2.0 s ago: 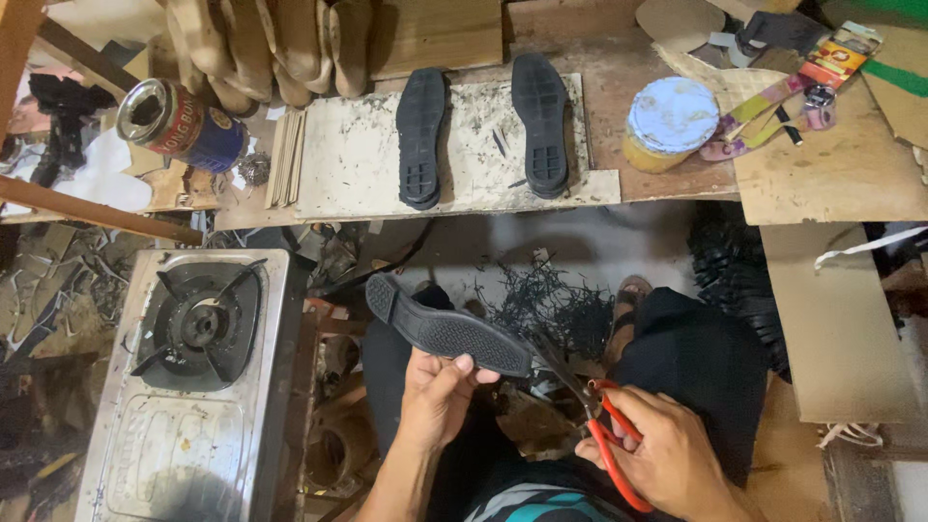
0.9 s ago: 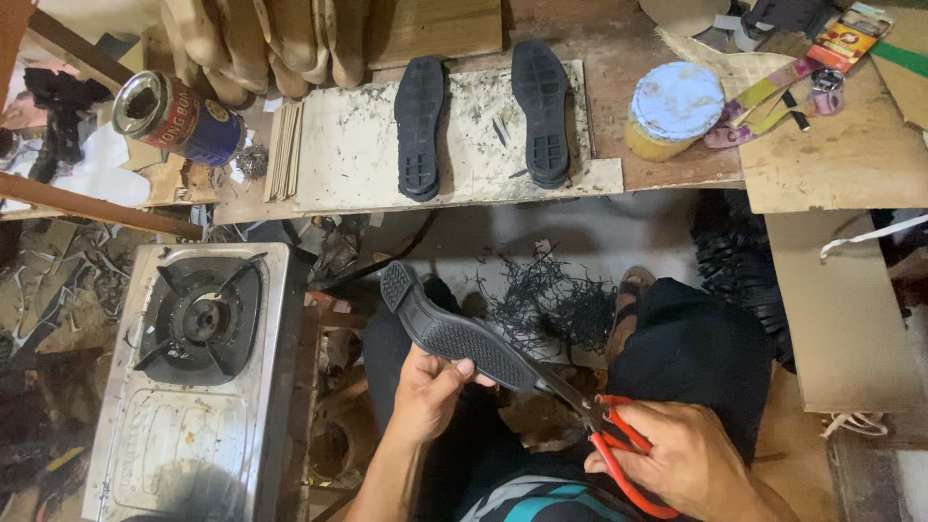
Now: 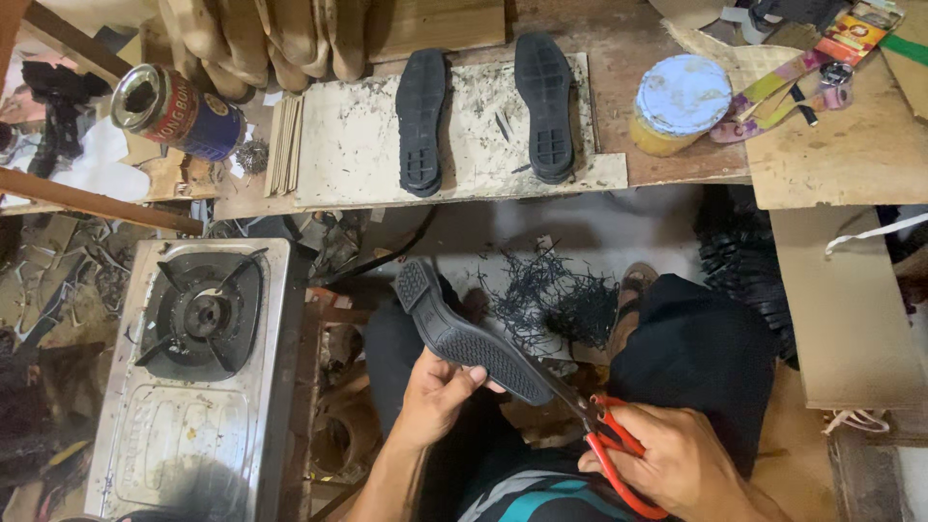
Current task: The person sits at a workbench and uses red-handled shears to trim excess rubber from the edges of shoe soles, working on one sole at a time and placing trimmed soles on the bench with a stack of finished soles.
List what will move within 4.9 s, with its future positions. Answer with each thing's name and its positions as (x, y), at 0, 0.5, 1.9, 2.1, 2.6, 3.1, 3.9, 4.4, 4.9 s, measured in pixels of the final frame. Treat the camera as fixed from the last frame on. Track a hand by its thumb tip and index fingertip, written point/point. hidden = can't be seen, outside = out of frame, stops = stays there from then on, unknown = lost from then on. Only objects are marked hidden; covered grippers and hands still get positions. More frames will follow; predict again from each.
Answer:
red-handled shears: (594, 418) (597, 422) (589, 435) (583, 442) (575, 430) (569, 423) (584, 411) (577, 399) (568, 392)
black rubber shoe sole: (464, 339) (471, 346) (505, 373) (504, 376) (503, 379) (517, 392) (523, 396) (514, 374) (528, 384)
left hand: (481, 371)/(481, 331) (487, 383)/(493, 354) (503, 375)/(496, 333) (502, 375)/(495, 337) (499, 366)/(500, 335) (513, 382)/(514, 352) (519, 392)/(523, 358) (479, 348)/(493, 336) (500, 369)/(513, 352)
right hand: (585, 455)/(590, 410) (587, 466)/(598, 428) (575, 470)/(594, 456) (579, 476)/(584, 461) (570, 474)/(566, 443) (558, 459)/(562, 433) (570, 443)/(569, 425) (561, 432)/(582, 415) (548, 437)/(576, 387)

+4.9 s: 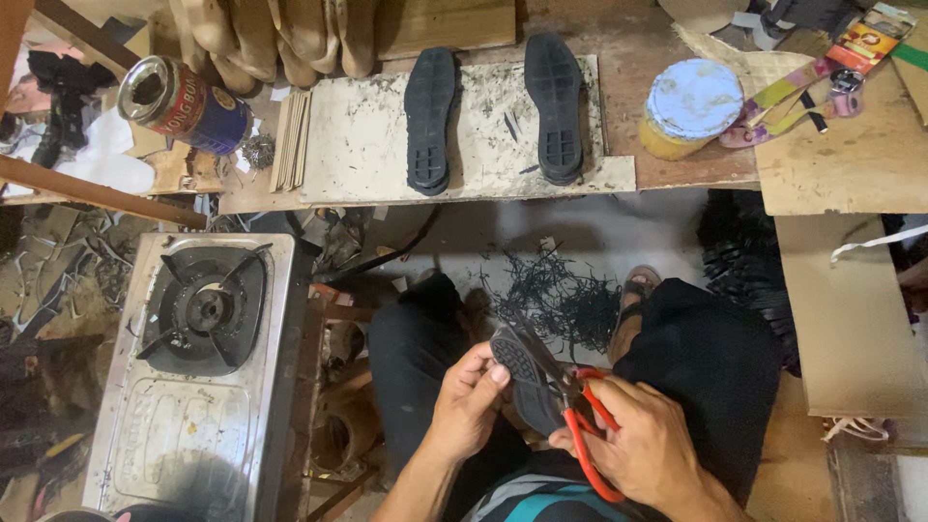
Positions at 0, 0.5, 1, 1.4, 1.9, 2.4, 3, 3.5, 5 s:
red-handled shears: (571, 394) (616, 427) (615, 405) (569, 408) (592, 381) (602, 383) (610, 390) (640, 384) (620, 370)
black rubber shoe sole: (531, 386) (509, 382) (475, 396) (508, 404) (500, 387) (516, 395) (501, 411) (503, 249) (555, 104)
left hand: (504, 370)/(516, 353) (492, 375)/(505, 355) (439, 333)/(482, 295) (494, 333)/(512, 335) (465, 326)/(513, 342) (492, 338)/(534, 361) (490, 346)/(523, 383) (479, 278)/(436, 231) (433, 152)/(407, 137)
right hand: (550, 439)/(579, 390) (613, 481)/(619, 424) (596, 445)/(615, 395) (565, 449)/(579, 399) (583, 418)/(611, 381) (592, 420)/(627, 374) (615, 431)/(631, 382) (629, 415)/(641, 394) (611, 393)/(636, 355)

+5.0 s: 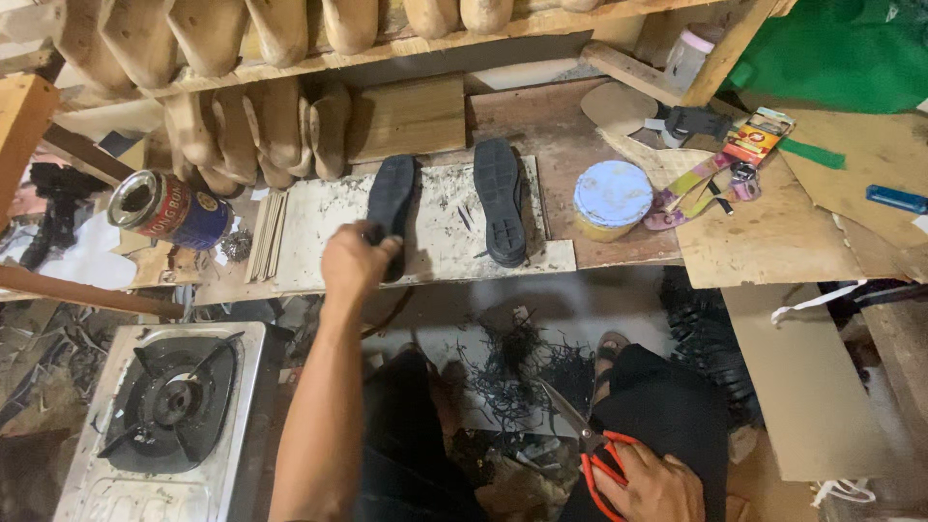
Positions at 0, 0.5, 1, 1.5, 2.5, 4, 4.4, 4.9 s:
red-handled shears: (592, 442) (586, 451) (551, 485) (538, 492) (558, 515) (545, 511) (548, 519) (535, 496)
black rubber shoe sole: (389, 212) (480, 348) (411, 386) (420, 409) (431, 419) (466, 447) (444, 436) (473, 453)
left hand: (398, 239)/(375, 227) (480, 398)/(474, 360) (455, 422)/(435, 371) (454, 452)/(435, 386) (446, 459)/(440, 409) (485, 478)/(483, 439) (459, 445)/(462, 418) (484, 474)/(483, 442)
right hand: (585, 468)/(606, 425) (578, 475)/(593, 454) outside/(554, 462) outside/(539, 472) outside/(552, 504) outside/(545, 518) outside outside/(536, 507)

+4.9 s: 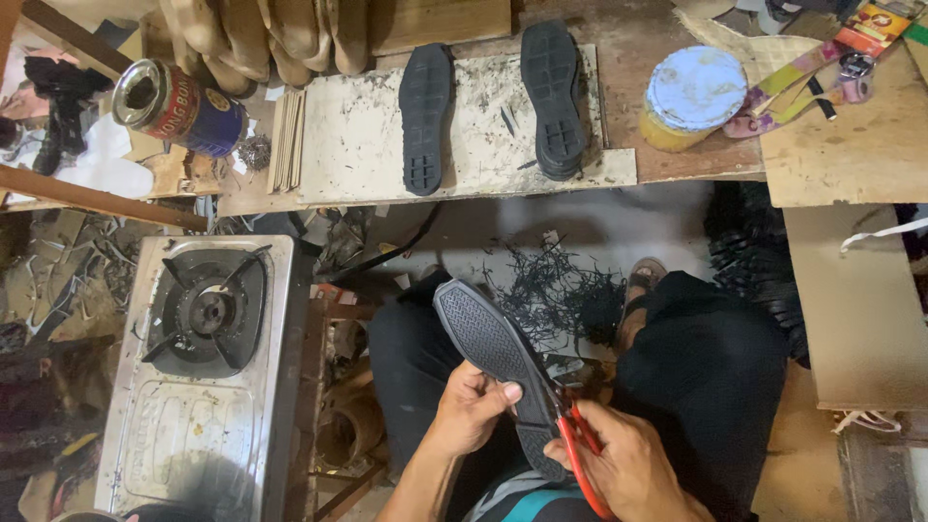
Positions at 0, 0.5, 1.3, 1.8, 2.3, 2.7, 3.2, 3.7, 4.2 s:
red-handled shears: (567, 413) (563, 408) (570, 410) (572, 414) (578, 413) (577, 415) (585, 413) (605, 431) (617, 419)
black rubber shoe sole: (508, 371) (497, 361) (509, 373) (511, 378) (510, 382) (504, 376) (501, 382) (502, 394) (504, 397)
left hand: (516, 391)/(516, 361) (492, 360)/(495, 329) (507, 379)/(512, 353) (506, 387)/(514, 362) (499, 387)/(512, 359) (489, 369)/(498, 354) (492, 382)/(504, 368) (493, 396)/(503, 384) (494, 398)/(506, 386)
right hand: (547, 445)/(567, 423) (544, 446)/(566, 415) (553, 446)/(571, 399) (554, 448)/(572, 415) (563, 447)/(581, 416) (565, 459)/(577, 423) (565, 456)/(582, 396) (594, 485)/(598, 417) (611, 467)/(620, 416)

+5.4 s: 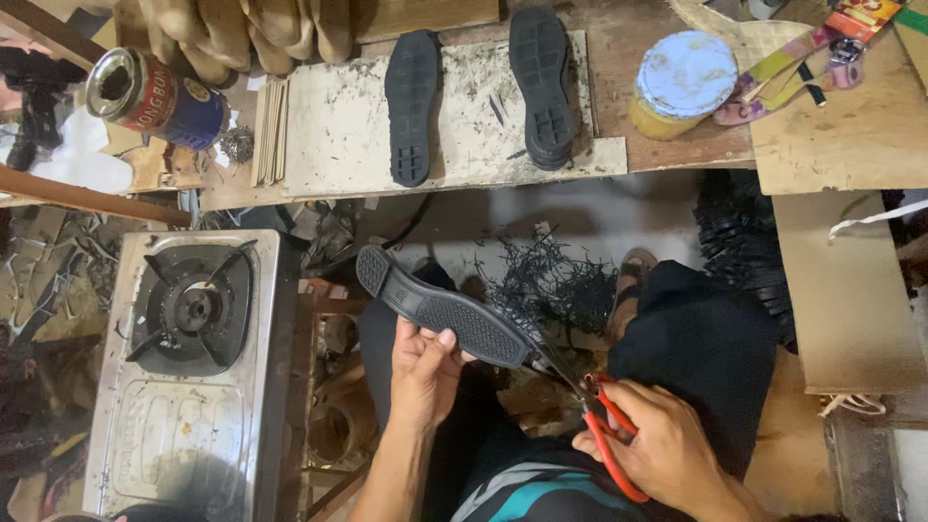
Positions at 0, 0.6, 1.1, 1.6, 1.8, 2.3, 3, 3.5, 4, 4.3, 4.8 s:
red-handled shears: (590, 402) (588, 411) (585, 413) (587, 420) (577, 419) (580, 431) (570, 432) (570, 423) (585, 419) (575, 399) (567, 392)
black rubber shoe sole: (442, 312) (442, 321) (460, 333) (466, 349) (474, 352) (478, 357) (500, 385) (520, 393) (521, 373) (510, 370) (522, 392)
left hand: (449, 333)/(436, 296) (453, 346)/(441, 307) (470, 360)/(462, 319) (461, 351)/(456, 317) (472, 357)/(467, 325) (474, 360)/(471, 327) (499, 371)/(497, 337) (516, 387)/(519, 349) (506, 367)/(505, 337) (469, 342)/(477, 325) (500, 374)/(509, 353)
right hand: (575, 440)/(589, 394) (576, 453)/(589, 408) (566, 451)/(587, 408) (570, 460)/(589, 419) (562, 462)/(576, 410) (572, 463)/(572, 437) (560, 470)/(561, 447) (563, 455)/(561, 431) (571, 461)/(589, 450) (556, 434)/(579, 412) (546, 441)/(569, 384)

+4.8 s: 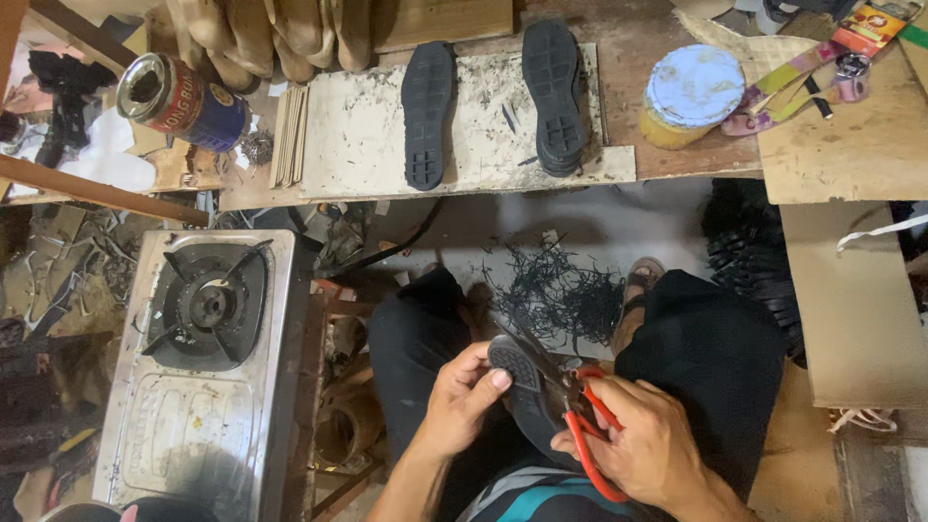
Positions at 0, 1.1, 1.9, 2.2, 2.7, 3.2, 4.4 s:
red-handled shears: (573, 394) (607, 407) (615, 375) (655, 375) (644, 370) (639, 363) (623, 360)
black rubber shoe sole: (528, 394) (476, 386) (495, 407) (479, 260) (547, 89) (555, 75) (555, 90)
left hand: (506, 376)/(515, 355) (436, 319)/(507, 305) (494, 342)/(532, 345) (479, 289)/(435, 223) (579, 137)/(534, 106) (591, 130)/(566, 109) (390, 134)/(396, 120)
right hand: (552, 443)/(575, 387) (592, 441)/(611, 385) (617, 414)/(636, 375) (642, 397)/(666, 376) (631, 398)/(646, 372) (626, 385)/(650, 350) (617, 382)/(640, 346)

